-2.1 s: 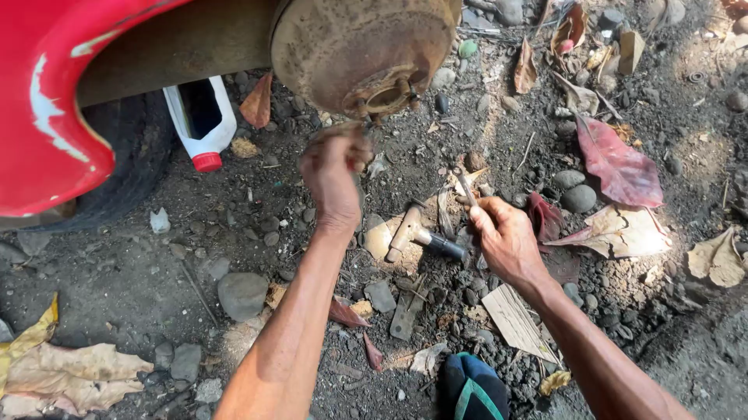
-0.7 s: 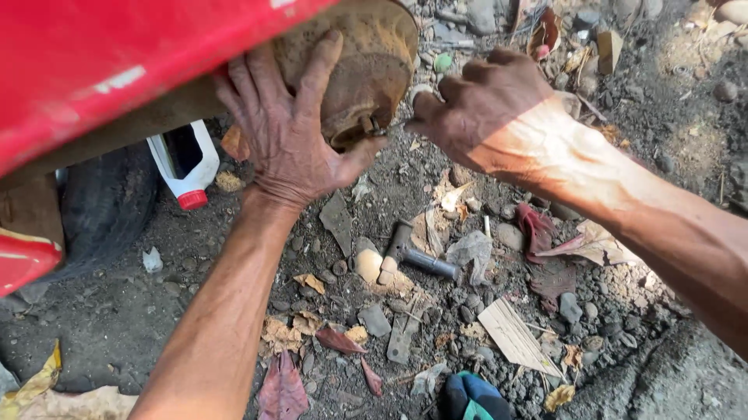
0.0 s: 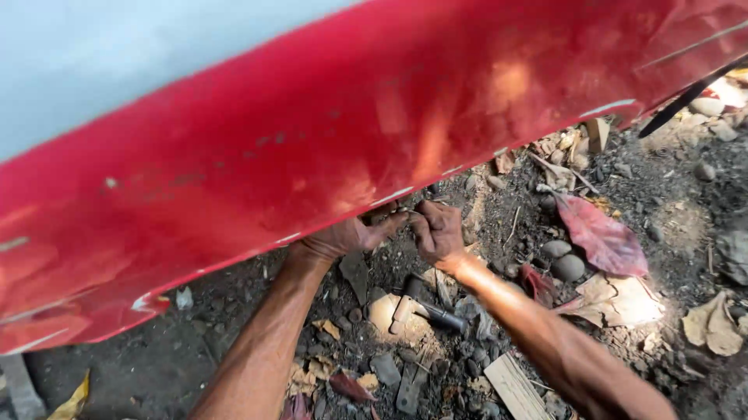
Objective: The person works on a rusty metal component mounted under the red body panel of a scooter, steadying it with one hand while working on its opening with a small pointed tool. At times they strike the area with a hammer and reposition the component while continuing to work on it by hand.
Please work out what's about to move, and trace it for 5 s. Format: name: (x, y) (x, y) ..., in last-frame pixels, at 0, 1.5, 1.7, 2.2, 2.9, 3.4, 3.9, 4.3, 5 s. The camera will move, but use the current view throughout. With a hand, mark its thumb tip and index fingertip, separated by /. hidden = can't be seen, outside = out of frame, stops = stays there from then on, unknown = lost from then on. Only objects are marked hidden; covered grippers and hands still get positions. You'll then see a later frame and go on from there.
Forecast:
rusty brake drum: (380, 212) (394, 166) (386, 164) (384, 161) (379, 197) (390, 172) (383, 160) (389, 189) (396, 181)
left hand: (404, 214)/(384, 166) (414, 214)/(376, 150) (405, 209)/(378, 149) (405, 202)/(379, 151) (395, 216)/(379, 184) (408, 220)/(381, 164) (408, 208)/(377, 154) (405, 209)/(386, 168) (411, 214)/(394, 164)
right hand: (408, 216)/(412, 227) (445, 194)/(462, 209) (450, 187)/(459, 206) (443, 188)/(459, 212) (407, 209)/(417, 217) (403, 220)/(414, 230) (417, 195)/(416, 172) (414, 206)/(436, 212) (402, 213)/(396, 211)

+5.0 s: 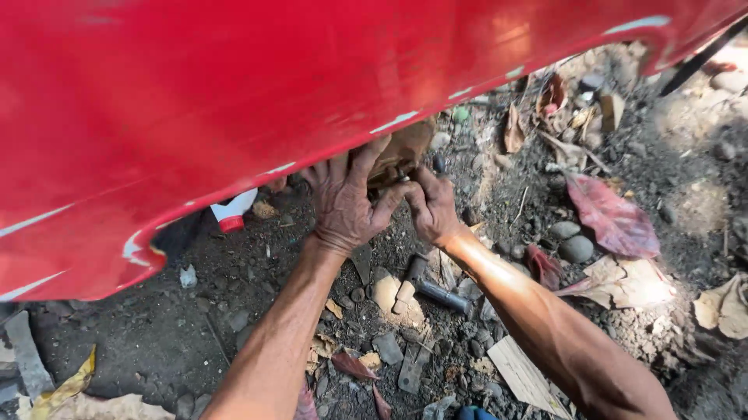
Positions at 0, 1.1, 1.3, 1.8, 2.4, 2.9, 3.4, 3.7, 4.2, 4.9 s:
rusty brake drum: (395, 152) (388, 167) (384, 177) (387, 137) (391, 141) (395, 150) (384, 123) (383, 122) (394, 136) (393, 158)
left hand: (410, 185)/(393, 133) (401, 191)/(381, 151) (406, 190)/(385, 156) (410, 185)/(376, 127) (412, 181)/(374, 127) (414, 180)/(374, 130) (415, 174)/(373, 118) (415, 170)/(374, 114) (414, 176)/(369, 124) (414, 179)/(367, 135)
right hand: (402, 183)/(396, 183) (413, 186)/(430, 187) (402, 185)/(401, 165) (416, 186)/(431, 182) (413, 171)/(447, 161) (405, 185)/(413, 170) (421, 170)/(445, 175) (416, 148)/(428, 143) (422, 170)/(454, 168) (413, 181)/(421, 180)

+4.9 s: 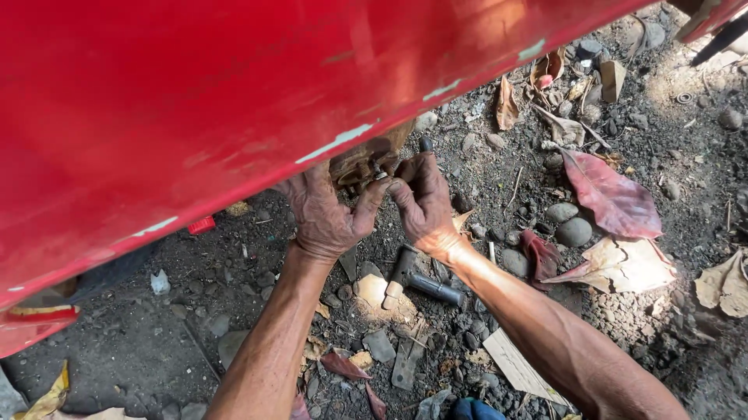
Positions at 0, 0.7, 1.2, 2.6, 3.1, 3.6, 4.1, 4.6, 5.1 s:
thin metal wrench: (383, 176) (454, 206) (502, 227) (354, 185) (363, 202) (371, 167) (380, 171) (380, 183) (370, 172)
rusty brake drum: (365, 159) (364, 130) (312, 144) (334, 121) (357, 177) (350, 122) (350, 134) (370, 149) (355, 133)
left hand: (389, 180)/(334, 135) (398, 191)/(344, 125) (415, 179)/(411, 117) (366, 183)/(280, 135) (367, 207)/(298, 152) (365, 179)/(299, 111) (375, 176)/(295, 94) (377, 180)/(335, 124) (375, 175)/(307, 130)
right hand: (389, 182)/(399, 180) (388, 196)/(379, 206) (508, 237)/(505, 251) (384, 163)/(394, 163) (366, 196)/(400, 186) (415, 166)/(417, 161) (340, 85)/(394, 78) (373, 140)/(403, 140) (394, 181)/(418, 179)

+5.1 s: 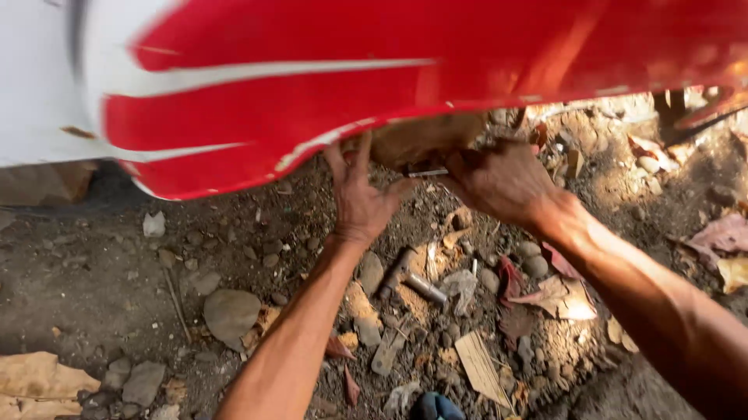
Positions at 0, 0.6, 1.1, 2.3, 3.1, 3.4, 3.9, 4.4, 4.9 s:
short metal hammer: (409, 279) (409, 279) (409, 279) (409, 279) (409, 279) (409, 279) (405, 269) (516, 247) (547, 159)
thin metal wrench: (432, 173) (438, 184) (460, 176) hidden hidden (461, 168) (463, 163) (483, 156) (466, 170)
rusty brake drum: (418, 140) (444, 148) (435, 124) hidden hidden (429, 148) (422, 125) (439, 111) (435, 125)
left hand: (422, 179)/(376, 126) (436, 180)/(433, 107) (455, 187)/(421, 101) (418, 182)/(417, 151) (413, 179)/(409, 165) (420, 178)/(422, 136) (430, 165)/(415, 110) (444, 164)/(419, 96) (444, 164)/(415, 101)
right hand: (454, 184)/(472, 188) (442, 183)/(456, 193) (471, 174)/(506, 190) (481, 160)/(460, 155) (456, 190)/(464, 187) (472, 182)/(472, 170) (427, 292)/(427, 286) (488, 271)/(483, 248) (530, 186)/(535, 161)

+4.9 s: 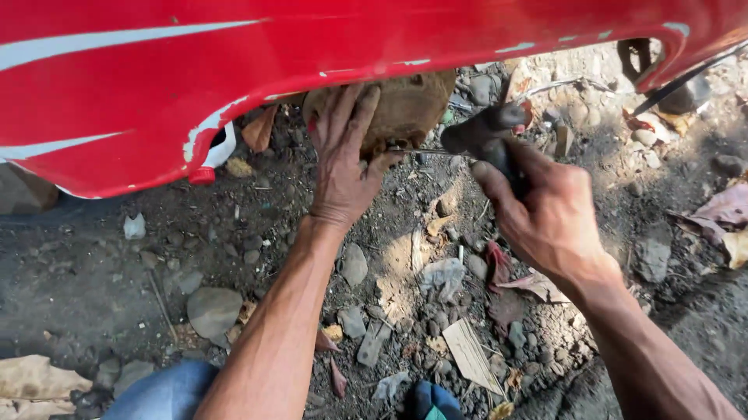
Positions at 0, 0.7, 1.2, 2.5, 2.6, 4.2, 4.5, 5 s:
short metal hammer: (489, 139) (540, 117) (544, 135) (403, 285) (403, 285) (395, 273) (437, 249) (477, 183)
thin metal wrench: (430, 152) (440, 152) hidden (432, 160) (420, 158) (452, 127) (462, 134) (448, 154)
rusty brake drum: (397, 107) (401, 116) (401, 114) (395, 124) (394, 131) (409, 120) (405, 102) (435, 130)
left hand: (409, 146)/(374, 83) (410, 153)/(388, 96) (406, 152)/(407, 125) (415, 175)/(380, 88) (421, 177)/(384, 92) (408, 142)/(416, 91) (425, 151)/(424, 112) (427, 166)/(430, 115)
right hand: (484, 166)/(493, 140) (504, 156)/(510, 149) (512, 174)/(517, 163) (449, 154)/(462, 167) (437, 151)/(459, 167) (418, 299)/(414, 274) (434, 269)/(446, 273) (501, 199)/(493, 155)

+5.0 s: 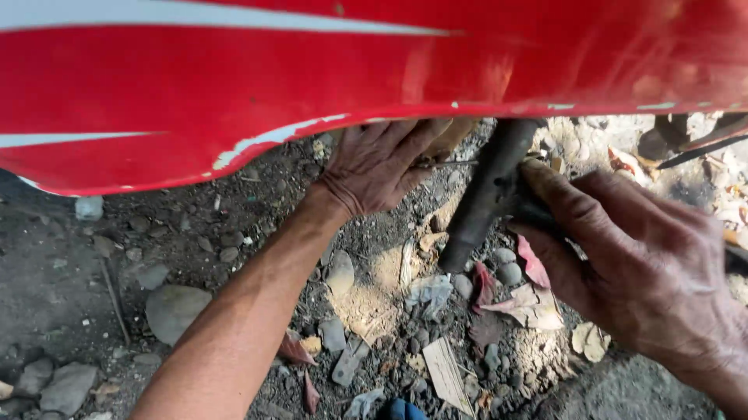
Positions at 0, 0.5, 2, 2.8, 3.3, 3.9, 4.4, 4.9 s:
short metal hammer: (500, 196) (497, 183) (520, 187) (516, 179) (585, 177) (536, 192) (522, 208) (514, 182)
thin metal wrench: (458, 163) (449, 166) (458, 177) (445, 175) (456, 184) (447, 186) (449, 186) (436, 189)
rusty brake drum: (446, 135) (443, 142) (429, 131) (423, 135) (427, 148) (420, 140) (431, 137) (417, 155)
left hand: (433, 173)/(444, 119) (426, 173)/(441, 131) (422, 177)/(435, 122) (422, 179)/(443, 135) (420, 185)/(440, 138) (417, 182)/(434, 140) (421, 182)/(433, 127) (406, 189)/(410, 138)
right hand: (526, 216)/(528, 166) (540, 184)/(503, 152) (535, 216)/(537, 181) (533, 212)/(530, 188) (569, 216)/(558, 209) (530, 223)/(518, 238) (528, 233)/(517, 224) (530, 210)/(512, 197)

